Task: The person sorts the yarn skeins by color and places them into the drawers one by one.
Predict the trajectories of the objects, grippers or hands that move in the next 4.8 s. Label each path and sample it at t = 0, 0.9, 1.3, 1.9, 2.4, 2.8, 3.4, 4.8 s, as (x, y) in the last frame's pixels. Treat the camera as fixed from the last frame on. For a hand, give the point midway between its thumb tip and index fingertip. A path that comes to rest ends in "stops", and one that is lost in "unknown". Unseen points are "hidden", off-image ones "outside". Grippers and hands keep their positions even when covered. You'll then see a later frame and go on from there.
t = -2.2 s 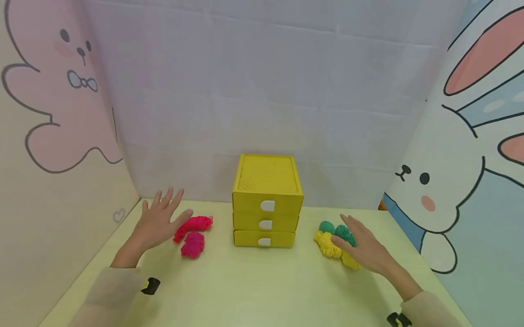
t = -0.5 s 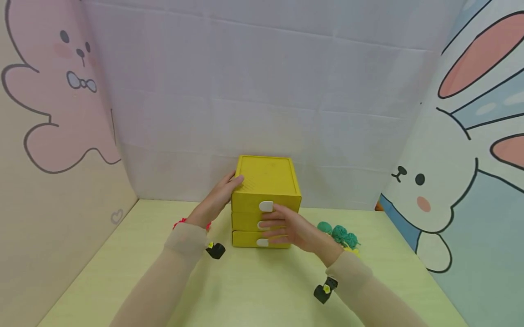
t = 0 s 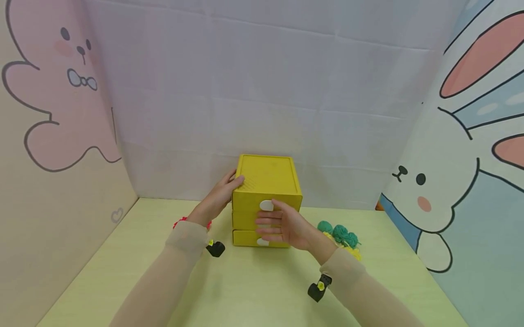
top yellow drawer with white handle: (266, 203) (267, 205) (267, 210) (267, 220) (267, 225) stops
right hand: (262, 208) (261, 209) (261, 218) (261, 234) (261, 243) (261, 247) (304, 259) (320, 239)

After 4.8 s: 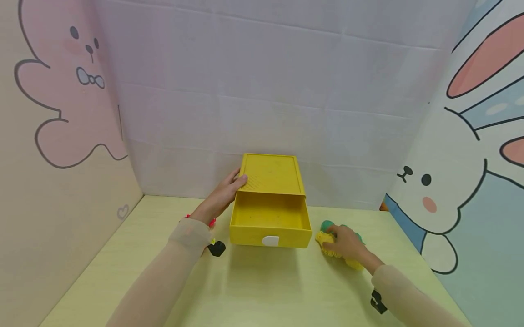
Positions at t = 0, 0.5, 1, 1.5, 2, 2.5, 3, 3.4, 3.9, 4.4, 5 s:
long yellow yarn skein: (328, 243) (326, 239) (325, 212) (317, 189) (282, 198) (258, 212) (253, 216) stops
right hand: (323, 239) (319, 236) (319, 212) (311, 189) (277, 199) (253, 210) (246, 215) (251, 211) (285, 201) (314, 213) (341, 243)

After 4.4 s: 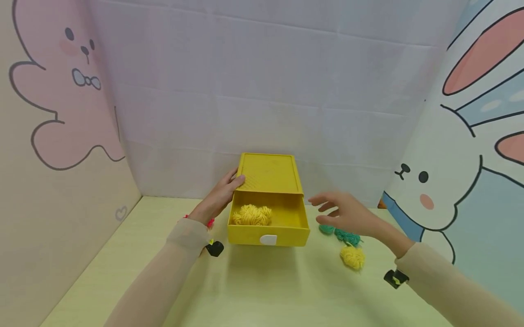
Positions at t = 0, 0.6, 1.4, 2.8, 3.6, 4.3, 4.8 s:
round yellow yarn skein: (353, 258) (353, 258) (352, 257) (341, 231) (311, 201) (287, 205) (281, 215)
right hand: (311, 211) (339, 241) (347, 254) (334, 233) (306, 202) (282, 206) (275, 217)

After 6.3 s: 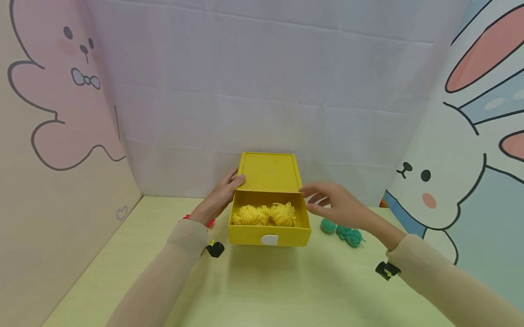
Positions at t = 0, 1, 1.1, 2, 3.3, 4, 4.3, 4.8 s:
top yellow drawer with white handle: (269, 223) (269, 223) (269, 223) (269, 223) (269, 205) stops
right hand: (301, 200) (307, 247) (303, 251) (270, 245) (265, 212) (265, 205) (264, 204) (267, 208)

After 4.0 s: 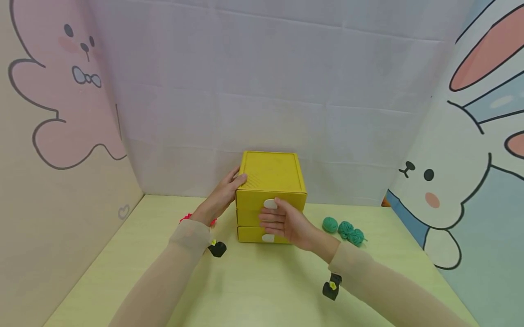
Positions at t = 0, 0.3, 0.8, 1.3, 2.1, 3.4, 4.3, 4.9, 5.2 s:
middle yellow drawer with white handle: (269, 219) (269, 219) (269, 219) (269, 219) (269, 219) (269, 220) (270, 228) (270, 237) (270, 240)
right hand: (266, 205) (266, 204) (269, 207) (282, 216) (276, 224) (266, 224) (268, 237) (268, 252) (268, 257)

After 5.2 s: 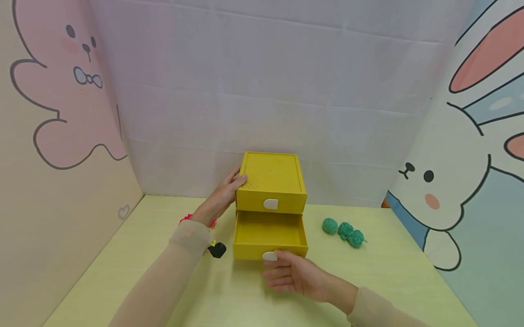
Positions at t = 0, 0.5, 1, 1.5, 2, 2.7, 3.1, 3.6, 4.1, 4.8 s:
small green yarn ball: (330, 226) (330, 226) (330, 226) (330, 226) (330, 226) (330, 226) (328, 226) (326, 232) (323, 225) (299, 225)
right hand: (268, 258) (267, 262) (281, 268) (312, 262) (333, 239) (326, 220) (324, 224) (321, 230) (317, 226) (292, 227)

